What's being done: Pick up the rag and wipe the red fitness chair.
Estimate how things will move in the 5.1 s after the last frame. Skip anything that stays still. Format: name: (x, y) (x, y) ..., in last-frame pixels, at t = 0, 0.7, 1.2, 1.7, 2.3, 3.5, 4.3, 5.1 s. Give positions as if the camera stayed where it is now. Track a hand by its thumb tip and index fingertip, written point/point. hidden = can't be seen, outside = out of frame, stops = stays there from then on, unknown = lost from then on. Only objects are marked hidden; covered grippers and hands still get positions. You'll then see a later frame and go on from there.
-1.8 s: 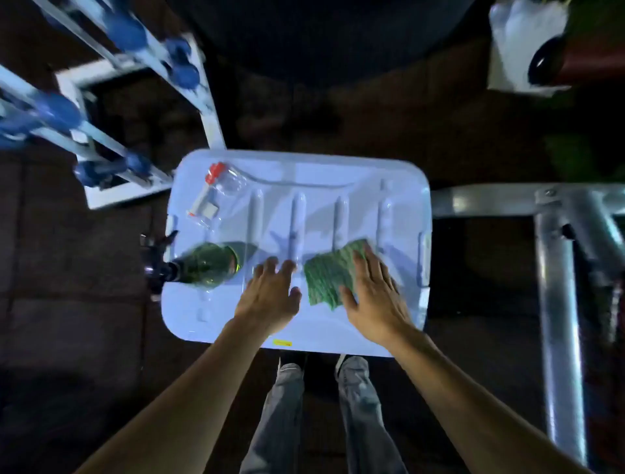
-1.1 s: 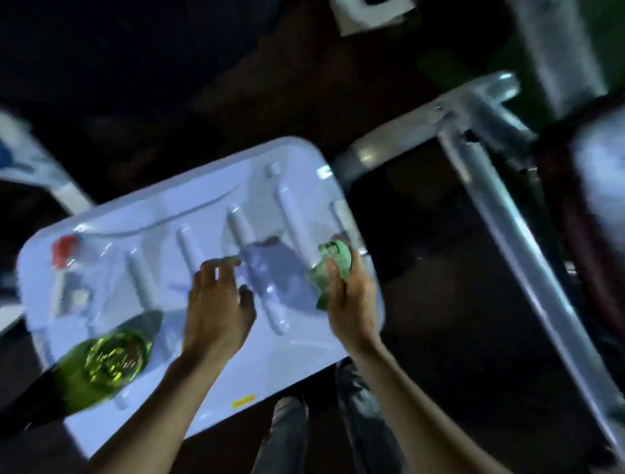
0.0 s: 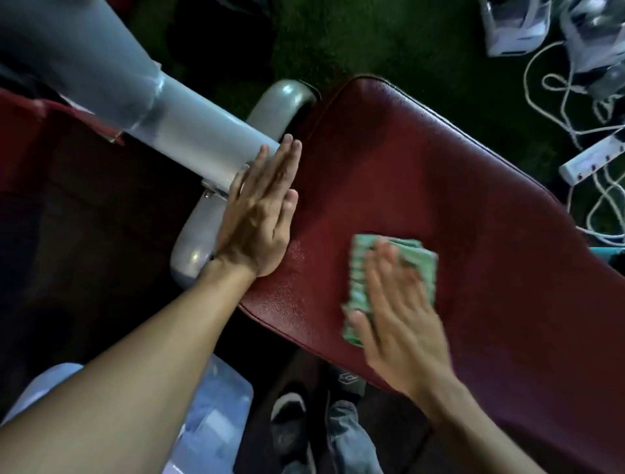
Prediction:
green cleaning rag: (389, 283) (374, 213) (394, 143) (410, 207) (572, 393) outside outside outside
left hand: (287, 194)/(290, 142) (287, 190)/(292, 142) (335, 183)/(335, 126) (337, 184)/(340, 124) (489, 247)/(492, 194) (608, 342)/outside outside outside
right hand: (358, 305)/(378, 251) (332, 229)/(376, 193) (362, 168)/(394, 122) (374, 248)/(404, 201) (562, 385)/(599, 358) outside outside outside

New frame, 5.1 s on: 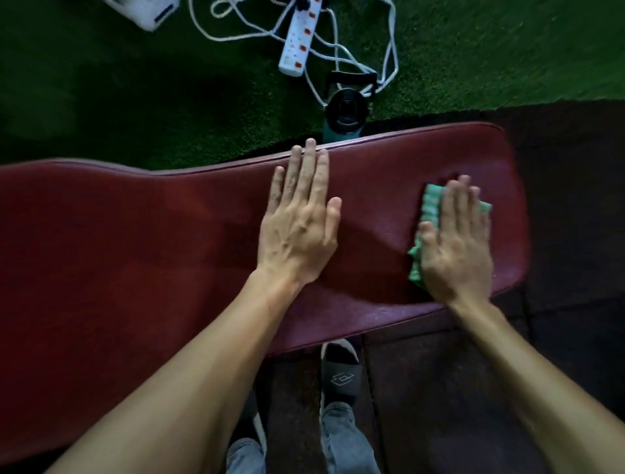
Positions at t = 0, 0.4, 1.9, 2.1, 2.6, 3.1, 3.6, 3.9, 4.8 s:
green cleaning rag: (449, 233) (285, 200) (42, 280) (174, 303) outside outside outside (80, 365) (200, 377)
left hand: (314, 198)/(297, 151) (159, 229)/(127, 180) outside outside outside outside outside outside outside
right hand: (427, 219)/(455, 182) (248, 197)/(272, 149) (21, 295)/outside (153, 304)/(153, 247) outside outside outside (63, 367)/(48, 313) (218, 343)/(221, 319)

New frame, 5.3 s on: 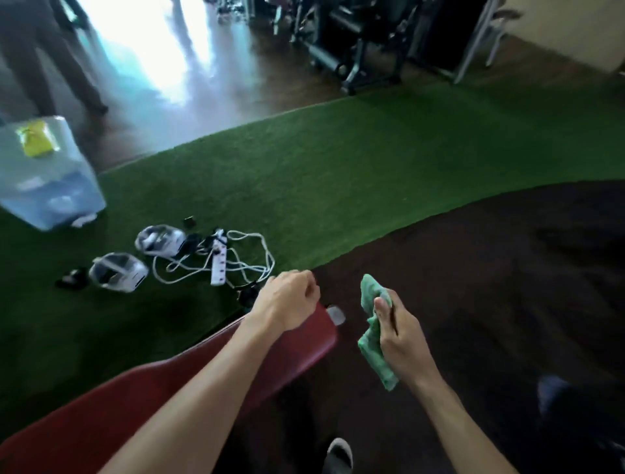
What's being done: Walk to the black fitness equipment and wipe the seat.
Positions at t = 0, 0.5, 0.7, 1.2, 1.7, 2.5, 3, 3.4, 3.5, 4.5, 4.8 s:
green cleaning rag: (374, 330) (463, 168) (457, 103) (433, 23) outside outside outside (350, 15) (350, 16) (344, 16) (343, 15)
left hand: (316, 286)/(313, 291) (400, 149)/(399, 153) (407, 96)/(406, 101) (409, 22)/(406, 27) outside outside outside (356, 14)/(356, 14) (356, 15)/(357, 15) (348, 14)/(349, 14) (349, 12)/(350, 11)
right hand: (378, 298)/(365, 300) (467, 131)/(454, 139) (461, 73)/(452, 81) (434, 4)/(427, 9) outside outside outside (361, 15)/(364, 18) stops

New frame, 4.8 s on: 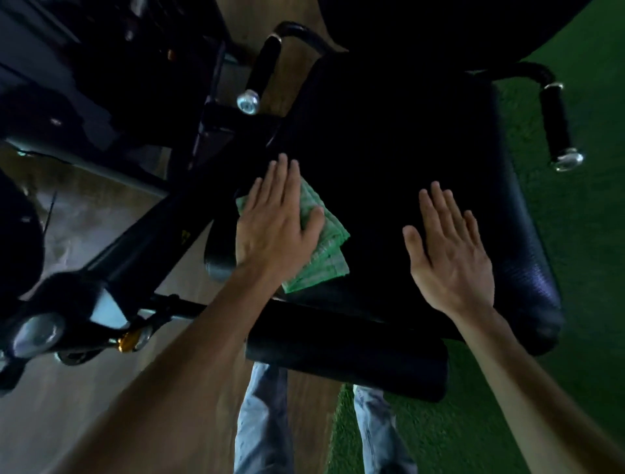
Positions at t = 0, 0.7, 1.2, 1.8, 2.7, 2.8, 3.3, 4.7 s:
green cleaning rag: (298, 235) (339, 115) (419, 187) (457, 197) (471, 159) (440, 137) (469, 190) (454, 170)
left hand: (312, 201)/(285, 158) (367, 113)/(329, 82) (432, 203)/(433, 156) (476, 211)/(467, 163) (367, 177)/(331, 135) (367, 177)/(333, 135) (361, 176)/(330, 138) (328, 204)/(272, 190)
right hand: (413, 227)/(429, 191) (418, 221)/(450, 187) (464, 220)/(501, 192) (573, 260)/(589, 235) (444, 142)/(475, 118) (414, 123)/(436, 96) (437, 183)/(461, 153) (428, 160)/(416, 126)

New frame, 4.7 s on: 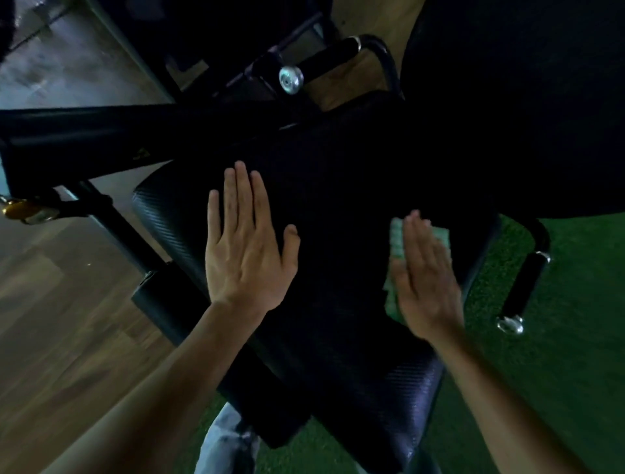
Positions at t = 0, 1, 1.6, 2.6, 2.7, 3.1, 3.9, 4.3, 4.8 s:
green cleaning rag: (417, 269) (298, 170) (312, 215) (342, 369) (392, 380) (360, 315) (412, 269) (349, 162) (417, 383)
left hand: (288, 222)/(247, 173) (247, 265)/(196, 245) (236, 293)/(201, 267) (288, 417)/(248, 400) (290, 416)/(252, 396) (280, 399)/(263, 371) (315, 339)/(262, 345) (317, 336)/(263, 349) outside/(305, 464)
right hand: (402, 245)/(414, 209) (273, 183)/(268, 139) (283, 241)/(277, 189) (350, 397)/(305, 395) (388, 394)/(343, 391) (337, 337)/(312, 291) (398, 293)/(368, 256) (327, 170)/(323, 129) (389, 379)/(365, 394)

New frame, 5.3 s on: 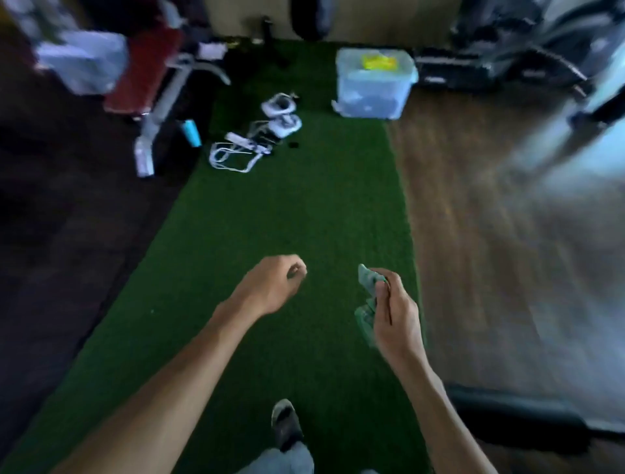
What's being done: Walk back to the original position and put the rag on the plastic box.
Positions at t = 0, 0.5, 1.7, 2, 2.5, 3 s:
green cleaning rag: (369, 304) (74, 164) outside outside outside outside
left hand: (306, 269)/(308, 274) outside/(16, 175) outside outside outside outside
right hand: (381, 284)/(369, 279) (52, 132)/(52, 140) outside outside outside outside

